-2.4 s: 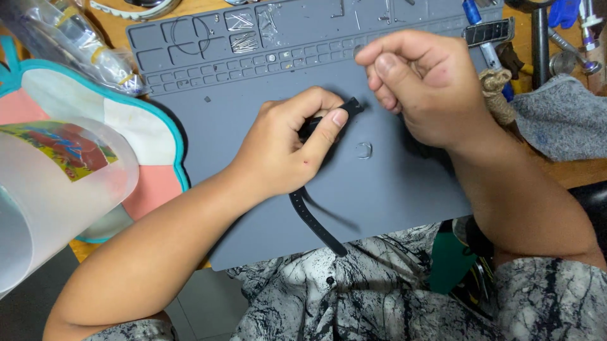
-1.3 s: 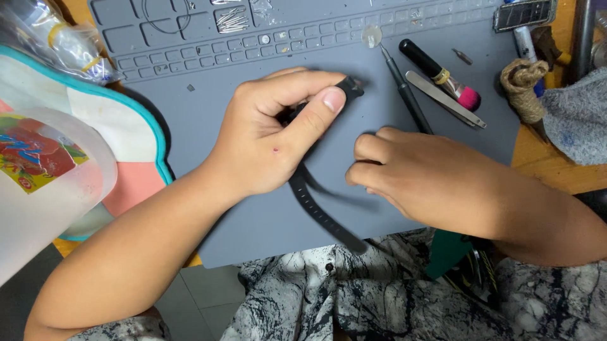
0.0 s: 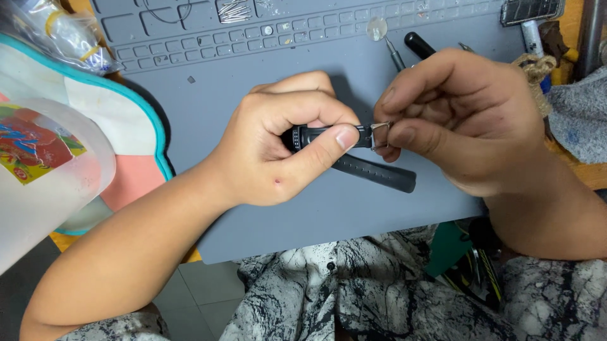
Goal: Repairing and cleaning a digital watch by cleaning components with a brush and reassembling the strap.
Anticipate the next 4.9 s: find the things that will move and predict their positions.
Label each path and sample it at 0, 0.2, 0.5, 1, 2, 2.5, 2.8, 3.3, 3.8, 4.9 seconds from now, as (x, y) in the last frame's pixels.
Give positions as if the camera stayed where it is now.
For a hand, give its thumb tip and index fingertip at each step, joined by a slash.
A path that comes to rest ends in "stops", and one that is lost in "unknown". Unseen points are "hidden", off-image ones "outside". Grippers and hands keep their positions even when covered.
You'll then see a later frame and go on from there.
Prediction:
black digital watch with strap: (313, 140) (312, 141) (310, 140) (308, 140) (306, 164) (281, 128) (282, 129) (295, 122) (299, 118) (296, 122)
small silver buckle frame: (380, 134) (379, 134) (377, 134) (377, 133) (360, 112) stops
left hand: (349, 135)/(351, 141) (351, 134)/(352, 141) (349, 135)/(350, 143) (347, 138)/(340, 148) (336, 166)/(333, 174) (320, 115)/(318, 130) (318, 118)/(318, 133) (333, 106)/(334, 117) (339, 108)/(343, 111) (336, 111)/(341, 115)
right hand: (398, 140)/(393, 103) (395, 137)/(392, 102) (393, 135)/(388, 101) (393, 130)/(389, 100) outside unknown

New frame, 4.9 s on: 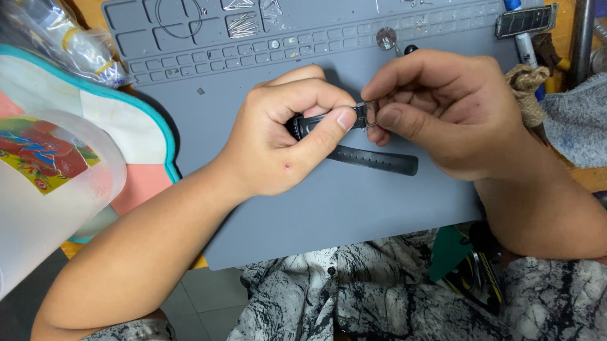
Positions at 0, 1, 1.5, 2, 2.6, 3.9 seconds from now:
black digital watch with strap: (307, 128) (317, 160) (314, 166) (303, 168) (317, 136) (317, 132)
small silver buckle frame: (371, 114) (366, 82) hidden hidden outside outside
metal tweezers: (450, 115) (450, 115) (450, 115) (450, 115) (437, 70) outside
left hand: (345, 118)/(349, 121) (332, 166)/(331, 174) (326, 171)/(325, 182) (330, 169)/(337, 178) (351, 130)/(351, 142) (352, 123)/(349, 136)
right hand: (386, 120)/(371, 95) (368, 125)/(356, 108) (427, 17)/(419, 11) outside/(401, 18) (427, 40)/(430, 30) outside

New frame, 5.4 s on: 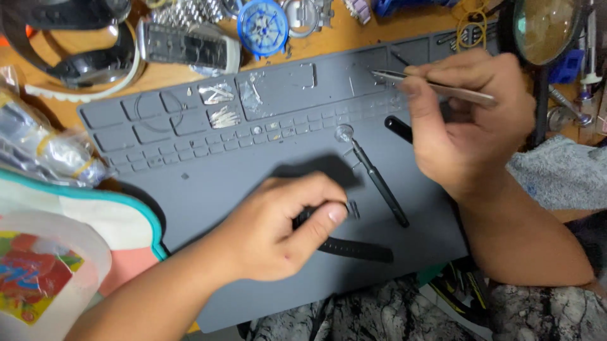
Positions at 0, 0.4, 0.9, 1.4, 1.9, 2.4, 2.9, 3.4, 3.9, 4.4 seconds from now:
black digital watch with strap: (308, 221) (304, 214) (313, 221) (312, 219) (314, 218) (319, 204) (320, 202) (330, 211) (333, 223) (328, 220)
metal tweezers: (434, 87) (449, 154) (440, 161) (440, 163) (441, 163) (433, 165) (431, 170) (476, 89) (435, 95) (462, 119)
thin metal spring bar: (376, 78) (363, 180) (354, 179) (353, 179) (354, 178) (352, 184) (351, 187) (357, 202) (364, 212) (360, 210)
tiny metal buckle tongue: hidden (387, 87) (387, 87) (387, 87) (387, 87) (387, 87) (387, 87) (387, 87) (386, 83) (390, 104)
left hand: (337, 211)/(338, 215) (324, 182)/(327, 183) (329, 189)/(331, 187) (328, 186)/(330, 184) (331, 187)/(333, 185) (349, 197)/(338, 170) (355, 200)/(337, 167) (370, 223)/(350, 181) (344, 232)/(358, 194) (338, 222)/(354, 196)
right hand: (404, 79)/(439, 80) (427, 147)/(437, 139) (419, 158)/(441, 152) (421, 164)/(447, 155) (423, 163)/(446, 154) (414, 166)/(437, 156) (410, 169)/(437, 161) (457, 77)/(464, 80) (407, 81)/(423, 80) (429, 101)/(460, 105)

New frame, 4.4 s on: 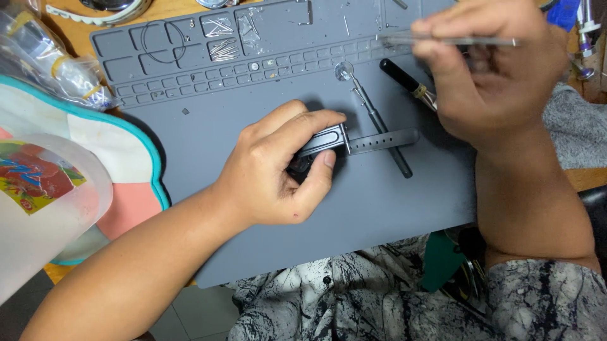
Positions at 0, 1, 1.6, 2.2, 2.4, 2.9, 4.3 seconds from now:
black digital watch with strap: (315, 149) (311, 152) (311, 159) (304, 158) (303, 161) (309, 194) (311, 196)
metal tweezers: (448, 40) (441, 149) (433, 180) (436, 174) (434, 174) (391, 120) (293, 107)
thin metal spring bar: (346, 138) (346, 140) (341, 151) (327, 149) (324, 154) (327, 203) (329, 198)
tiny metal buckle tongue: (378, 39) (355, 131) (344, 152) (301, 125) (287, 116) (252, 95) (251, 95)
left hand: (325, 153)/(340, 123) (338, 158)/(344, 162) (344, 177)/(323, 188) (329, 170)/(328, 173) (329, 177)/(327, 180) (316, 229)/(313, 229) (315, 217)/(307, 222)
right hand: (418, 33)/(447, 28) (401, 160)/(434, 142) (411, 193)/(426, 180) (402, 174)/(437, 171) (400, 180)/(432, 171) (361, 127)/(381, 113) (276, 103)/(278, 99)

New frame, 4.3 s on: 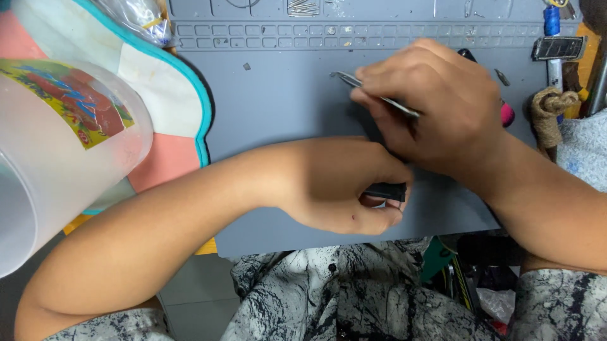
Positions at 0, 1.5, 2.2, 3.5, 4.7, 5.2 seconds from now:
black digital watch with strap: (381, 192) (376, 165) (380, 166) (383, 168) (388, 172) (400, 184)
metal tweezers: (379, 95) (452, 220) (453, 223) (446, 220) hidden hidden
thin metal spring bar: (402, 197) (400, 167) (403, 168) hidden (405, 163) (420, 175)
tiny metal buckle tongue: (335, 74) (401, 160) (401, 164) (397, 163) (408, 160) (424, 171)
left hand: (386, 215)/(372, 219) (398, 190)/(390, 194) (400, 193)/(392, 197) (404, 186)/(381, 179) (413, 178)/(396, 173) (429, 194)/(412, 188)
right hand: (356, 87)/(369, 83) (417, 207)/(442, 231) (417, 209)/(437, 234) (411, 213)/(437, 233) unknown

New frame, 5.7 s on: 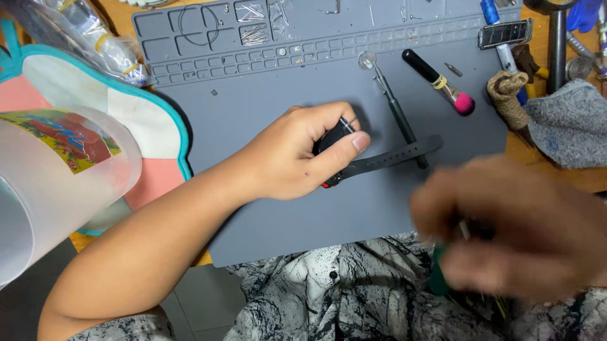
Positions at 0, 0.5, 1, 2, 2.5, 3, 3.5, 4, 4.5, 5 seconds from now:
black digital watch with strap: (334, 152) (330, 136) (330, 134) (326, 136) (323, 132) (324, 132) (325, 128) (326, 136) (321, 149) (323, 149)
metal tweezers: (465, 230) (435, 100) hidden hidden hidden hidden hidden hidden hidden hidden
thin metal spring bar: (347, 126) (344, 124) (359, 122) (363, 128) (360, 120) (356, 113) (353, 106) (351, 106) hidden hidden
tiny metal buckle tongue: (351, 121) (351, 120) (363, 119) (368, 124) (363, 119) hidden hidden hidden hidden hidden
dark pen-shaped spring bar tool: (399, 117) (399, 117) (399, 117) (399, 117) (399, 117) (399, 117) (399, 117) (399, 117) (399, 117) (418, 96)
left hand: (361, 142)/(351, 152) (358, 149)/(344, 150) (344, 132)/(350, 137) (355, 132)/(366, 133) (350, 123)/(368, 116) (347, 121)/(356, 115) (345, 119)/(351, 92) (335, 108)/(342, 127) (338, 103)/(347, 127) (341, 106)/(345, 129)
right hand: (433, 214)/(426, 192) (438, 88)/(441, 66) (381, 99)/(385, 86) (383, 108)/(395, 95) (381, 124)/(381, 110) (380, 118)/(372, 109) (386, 116)/(379, 103) (380, 127)/(381, 109) (375, 123)/(366, 110) (375, 116)/(370, 106)

